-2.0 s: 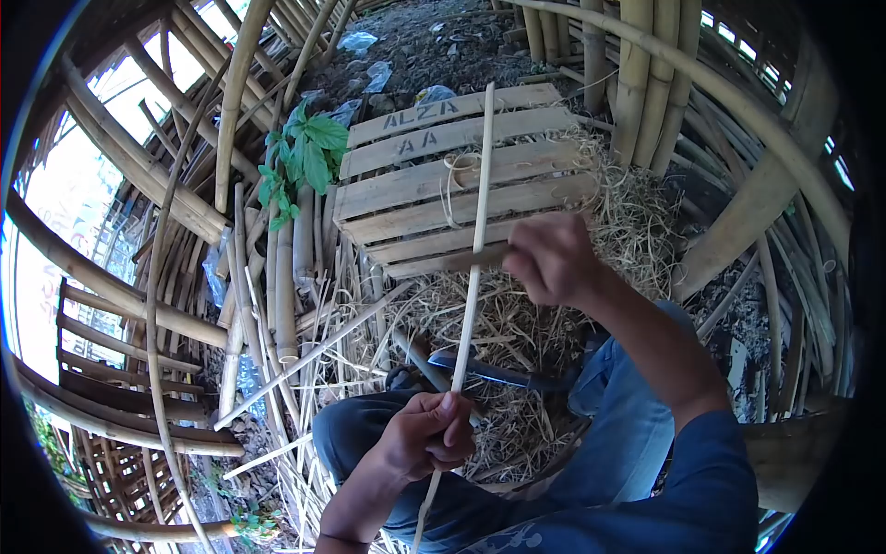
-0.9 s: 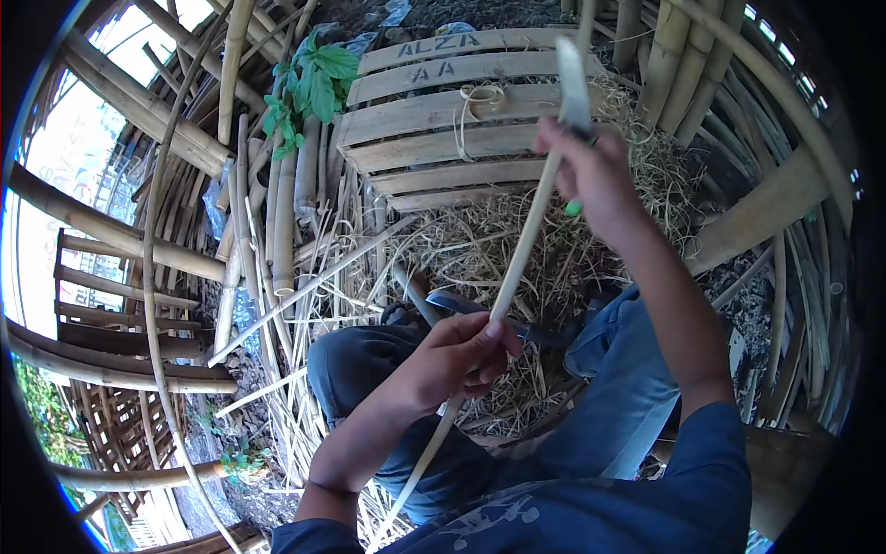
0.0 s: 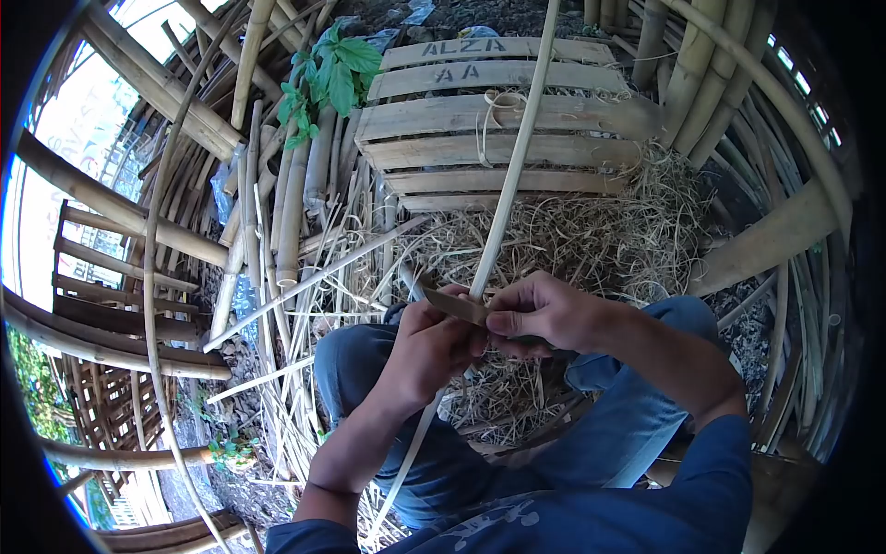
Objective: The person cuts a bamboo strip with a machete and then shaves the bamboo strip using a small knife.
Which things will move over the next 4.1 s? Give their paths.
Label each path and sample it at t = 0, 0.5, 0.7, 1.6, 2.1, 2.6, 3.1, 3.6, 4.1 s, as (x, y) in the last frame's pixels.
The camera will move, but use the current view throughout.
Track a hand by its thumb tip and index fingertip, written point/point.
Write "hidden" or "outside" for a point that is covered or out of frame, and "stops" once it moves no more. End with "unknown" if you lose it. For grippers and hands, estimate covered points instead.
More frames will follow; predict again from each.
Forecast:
long thin bamboo strip: (487, 263) (493, 263) (492, 263) (483, 258) (477, 265) (485, 264) (475, 256) (467, 257) (445, 249)
small knife with green handle: (479, 316) (490, 304) (493, 301) (487, 285) (504, 247) (529, 195) (486, 285) (538, 202) (526, 219)
left hand: (470, 307)/(481, 308) (476, 301)/(491, 310) (473, 299)/(490, 315) (467, 302)/(486, 308) (462, 300)/(481, 313) (463, 302)/(474, 332) (455, 297)/(467, 328) (447, 298)/(460, 335) (427, 291)/(444, 324)
right hand: (488, 323)/(494, 343) (495, 304)/(502, 320) (506, 293)/(509, 306) (481, 296)/(511, 286) (507, 256)/(530, 263) (521, 218)/(545, 227) (482, 297)/(516, 287) (532, 211)/(556, 213) (536, 229)/(552, 240)

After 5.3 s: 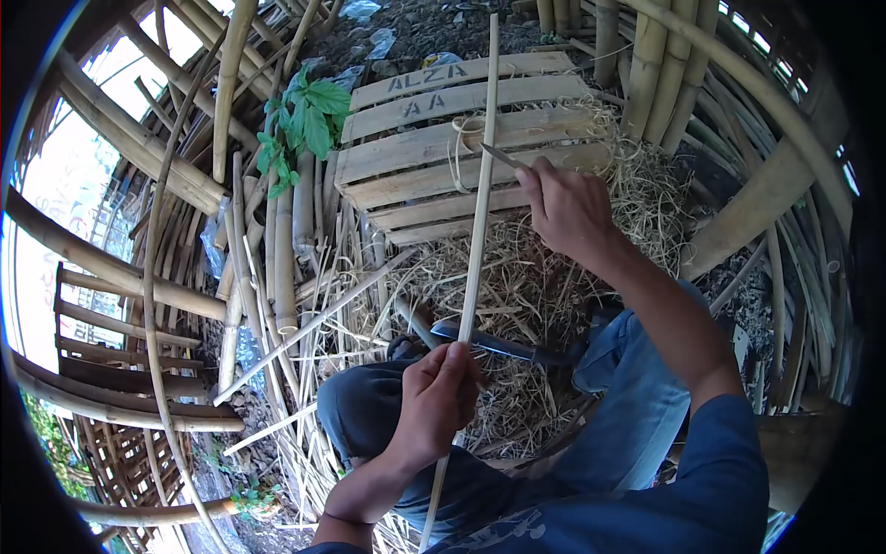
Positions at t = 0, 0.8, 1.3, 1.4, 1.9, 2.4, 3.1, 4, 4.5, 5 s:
long thin bamboo strip: (471, 294) (466, 283) (460, 288) (458, 290) (461, 292) (482, 299) (512, 311) (496, 296) (486, 283) (472, 274)
small knife with green handle: (521, 168) (505, 212) (502, 202) (508, 198) (513, 181) (547, 140) (598, 119) (650, 140) (681, 346) (658, 330)
left hand: (456, 343)/(469, 374) (457, 344)/(465, 368) (452, 345)/(461, 365) (451, 346)/(459, 366) (449, 350)/(458, 373) (464, 367)/(474, 390) (477, 405)/(483, 422) (460, 393)/(471, 411) (462, 370)/(469, 394) (453, 354)/(465, 378)
right hand: (521, 174)/(538, 187) (512, 211)/(529, 223) (507, 207)/(530, 207) (506, 204)/(530, 203) (515, 184)/(537, 184) (549, 143)/(564, 147) (598, 120)/(610, 129) (651, 128)/(635, 160) (636, 470)/(628, 432) (655, 450)/(631, 432)

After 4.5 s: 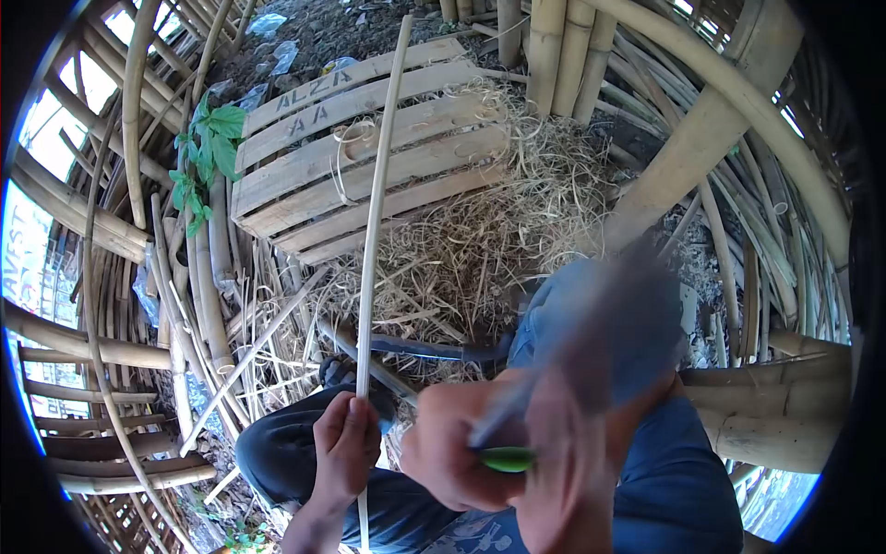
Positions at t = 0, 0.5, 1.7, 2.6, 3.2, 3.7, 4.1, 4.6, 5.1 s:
long thin bamboo strip: (365, 305) (348, 298) (337, 332) (362, 319) (374, 332) (348, 380) (340, 339) (365, 330) (366, 333)
small knife with green handle: (519, 402) (479, 384) (366, 297) (415, 206) (438, 176) (524, 116) (387, 320) (403, 284) (403, 255)
left hand: (357, 397)/(370, 420) (343, 384)/(361, 405) (342, 378)/(338, 366) (365, 388)/(360, 380) (367, 428)/(362, 418) (341, 501)/(339, 492) (346, 418)/(368, 415) (364, 418)/(388, 416) (367, 429)/(393, 427)
right hand: outside/(436, 511) outside/(451, 507) (364, 306)/(396, 299) (411, 209)/(443, 204) (438, 172)/(466, 174) (512, 112)/(532, 135) (386, 323)/(417, 313) (398, 293)/(430, 279) (402, 267)/(430, 267)

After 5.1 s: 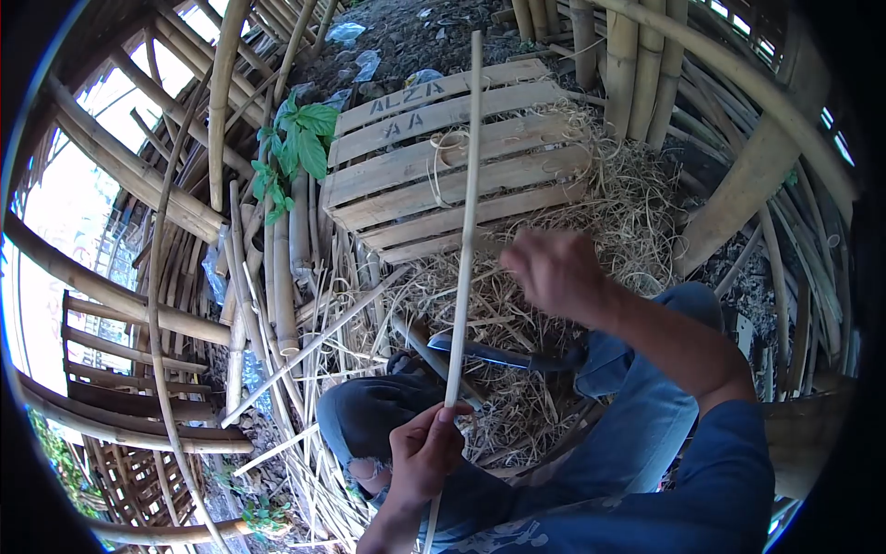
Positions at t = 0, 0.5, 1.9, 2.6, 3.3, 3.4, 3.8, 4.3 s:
long thin bamboo strip: (460, 319) (480, 327) (448, 274) (452, 288) (455, 303) (452, 310) (459, 311) (464, 315)
small knife with green handle: (504, 249) (541, 182) (479, 284) (488, 255) (481, 259) (483, 275) (487, 259) (505, 228)
left hand: (446, 409)/(469, 411) (456, 425)/(478, 423) (443, 296)/(455, 319) (449, 304)/(461, 329) (453, 337)/(464, 361) (449, 340)/(461, 365) (454, 356)/(468, 378) (458, 356)/(469, 381)
right hand: (504, 258)/(526, 263) (541, 182)/(558, 192) (470, 294)/(501, 289) (476, 264)/(510, 253) (485, 255)/(509, 260) (480, 268)/(507, 272) (491, 254)/(513, 266) (504, 233)/(527, 236)

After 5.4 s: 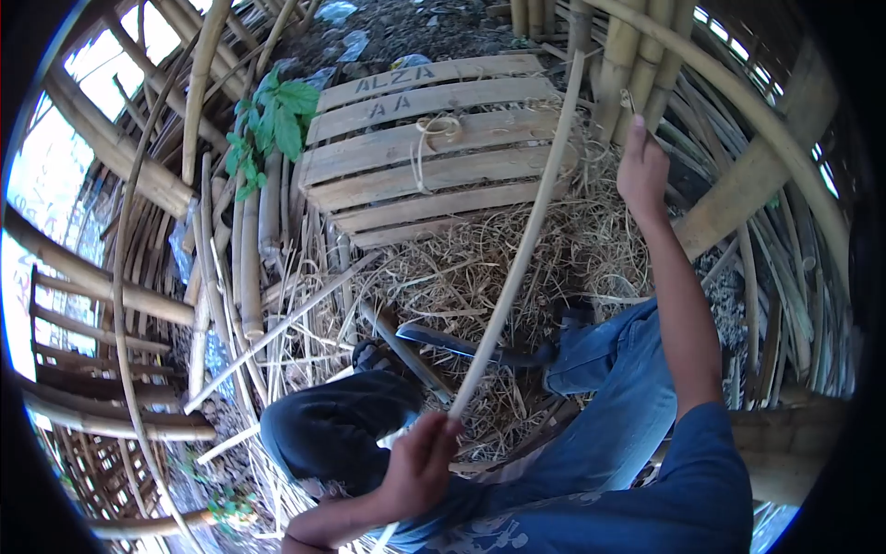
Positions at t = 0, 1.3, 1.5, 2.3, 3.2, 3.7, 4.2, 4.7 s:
long thin bamboo strip: (498, 321) (467, 323) (474, 327) (432, 371) (482, 325) (492, 324) (484, 333) (494, 329)
small knife with green handle: (635, 122) (516, 231) (541, 186) (611, 161) (477, 372) (494, 354) (505, 317) (491, 367)
left hand: (454, 429)/(459, 434) (453, 385)/(449, 369) (452, 399)/(449, 387) (382, 486)/(382, 473) (458, 386)/(467, 387) (466, 386)/(477, 396) (457, 396)/(469, 418) (465, 388)/(472, 423)
right hand: (631, 121)/(618, 142) (513, 236)/(544, 239) (539, 198)/(563, 210) (603, 155)/(616, 178) (479, 376)/(492, 391) (501, 357)/(499, 366) (524, 328)/(524, 336) (496, 364)/(500, 378)

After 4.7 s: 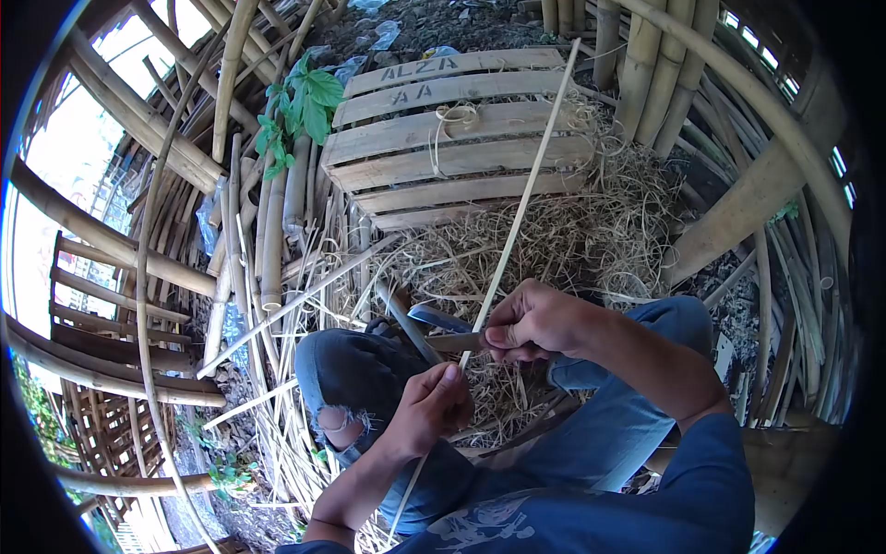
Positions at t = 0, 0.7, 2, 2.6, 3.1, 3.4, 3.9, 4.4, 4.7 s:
long thin bamboo strip: (486, 305) (489, 302) (483, 344) (447, 307) (473, 285) (469, 288) (466, 306) (477, 349) (509, 366)
small knife with green handle: (479, 341) (496, 313) (582, 210) (518, 247) (486, 304) (489, 297) (505, 278) (558, 202) (618, 176)
left hand: (452, 359)/(457, 396) (451, 376)/(452, 412) (412, 442)/(416, 473) (423, 359)/(443, 387) (453, 332)/(467, 378) (456, 341)/(466, 373) (453, 355)/(459, 384) (443, 435)/(443, 462) (429, 483)/(429, 486)
right hand: (484, 339)/(487, 353) (512, 312)/(522, 322) (577, 226)/(581, 231) (520, 255)/(528, 267) (479, 313)/(506, 313) (484, 303)/(514, 300) (499, 277)/(529, 268) (559, 202)/(572, 220) (614, 169)/(623, 192)

